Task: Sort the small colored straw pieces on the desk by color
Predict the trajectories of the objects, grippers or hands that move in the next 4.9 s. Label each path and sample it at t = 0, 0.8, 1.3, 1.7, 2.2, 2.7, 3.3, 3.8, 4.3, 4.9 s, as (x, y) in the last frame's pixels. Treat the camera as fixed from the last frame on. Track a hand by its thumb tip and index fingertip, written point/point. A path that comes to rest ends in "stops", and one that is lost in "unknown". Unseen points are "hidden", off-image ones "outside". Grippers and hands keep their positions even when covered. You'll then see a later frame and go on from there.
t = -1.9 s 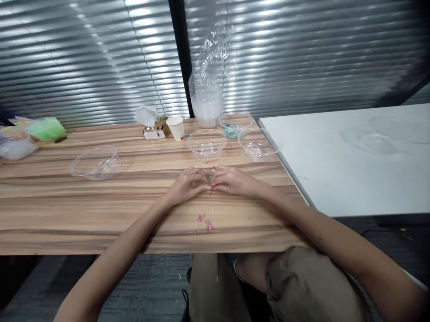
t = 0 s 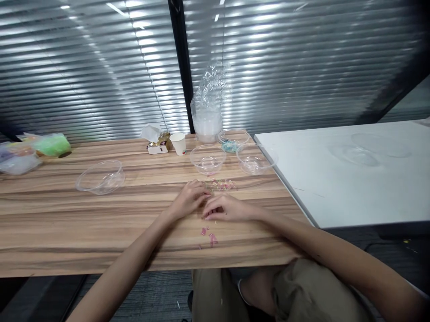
left hand: (209, 196)/(211, 197) (223, 222)/(219, 224) (214, 205)/(214, 206) (190, 175)/(191, 178) (191, 176)/(192, 180) (195, 178)/(195, 182) (195, 179)/(196, 182) (214, 200)/(221, 191) (218, 206)/(224, 189) (219, 208)/(228, 198)
right hand: (207, 216)/(203, 219) (224, 305)/(225, 286) (222, 305)/(216, 299) unknown

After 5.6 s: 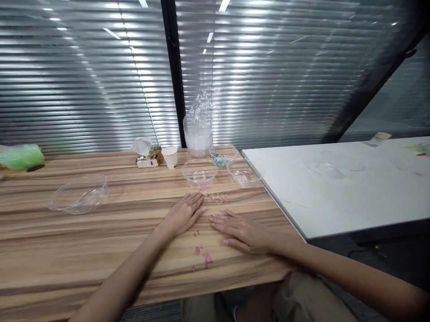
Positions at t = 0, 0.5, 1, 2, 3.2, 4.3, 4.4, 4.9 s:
pink straw pieces: (196, 233) (196, 233) (196, 233) (196, 233) (196, 233) (195, 240) stops
left hand: (205, 210)/(207, 199) (209, 213)/(213, 199) (210, 211)/(211, 189) (208, 213)/(213, 194) (206, 208)/(212, 194) (215, 216)/(223, 201) (219, 218)/(225, 201) (216, 217)/(221, 201)
right hand: (226, 243)/(209, 226) (223, 219)/(213, 204) (222, 222)/(212, 207) (217, 213)/(209, 204) (223, 235)/(214, 211) (236, 217)/(228, 198) (235, 219)/(226, 200) (232, 222)/(221, 204)

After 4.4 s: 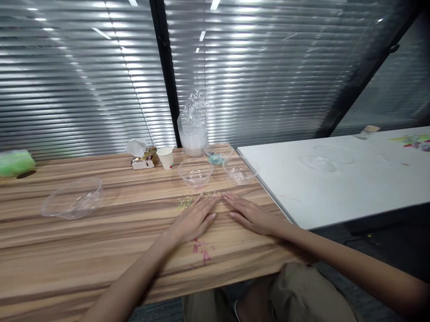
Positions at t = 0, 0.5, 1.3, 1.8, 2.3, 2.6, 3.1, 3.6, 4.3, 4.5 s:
left hand: (216, 216)/(222, 199) (213, 215)/(217, 199) (210, 215)/(213, 195) (212, 216)/(216, 197) (213, 216)/(216, 196) (213, 215)/(217, 195) (213, 215)/(216, 197) (212, 219)/(215, 201) (213, 225)/(214, 204) (212, 226)/(214, 207)
right hand: (232, 216)/(223, 198) (229, 219)/(218, 203) (226, 214)/(217, 202) (227, 210)/(218, 201) (224, 212)/(216, 199) (224, 213)/(215, 198) (223, 214)/(214, 197) (228, 220)/(218, 202) (234, 243)/(220, 220) (234, 246)/(219, 220)

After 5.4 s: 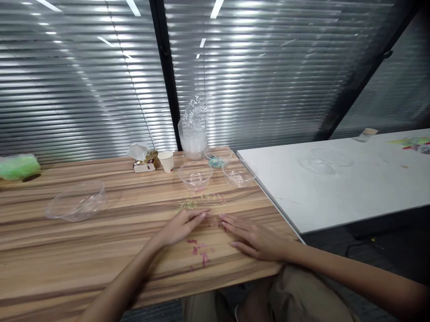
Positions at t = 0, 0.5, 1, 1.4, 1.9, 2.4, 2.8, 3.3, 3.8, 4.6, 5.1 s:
pink straw piece: (221, 227) (221, 227) (216, 227) (212, 227) stops

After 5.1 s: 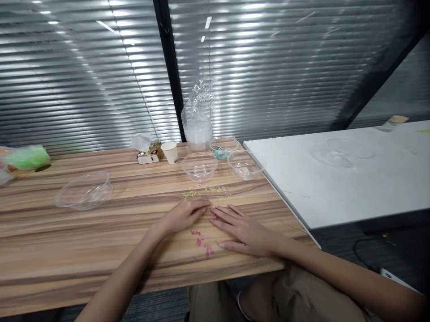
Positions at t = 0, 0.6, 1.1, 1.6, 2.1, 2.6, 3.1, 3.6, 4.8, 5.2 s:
left hand: (207, 210)/(216, 206) (199, 199)/(205, 195) (192, 194)/(197, 194) (185, 189)/(187, 190) (191, 195)/(187, 196) (198, 198)/(196, 199) (212, 216)/(214, 217) (208, 209)/(211, 207) (199, 198)/(199, 200) (199, 206)/(197, 210)
right hand: (222, 249)/(210, 220) (222, 249)/(210, 221) (223, 249)/(210, 222) (223, 248)/(210, 223) (225, 247)/(212, 229) (230, 244)/(217, 234) (233, 222)/(224, 222) (228, 230)/(215, 218) (225, 238)/(213, 219) (225, 238)/(213, 219)

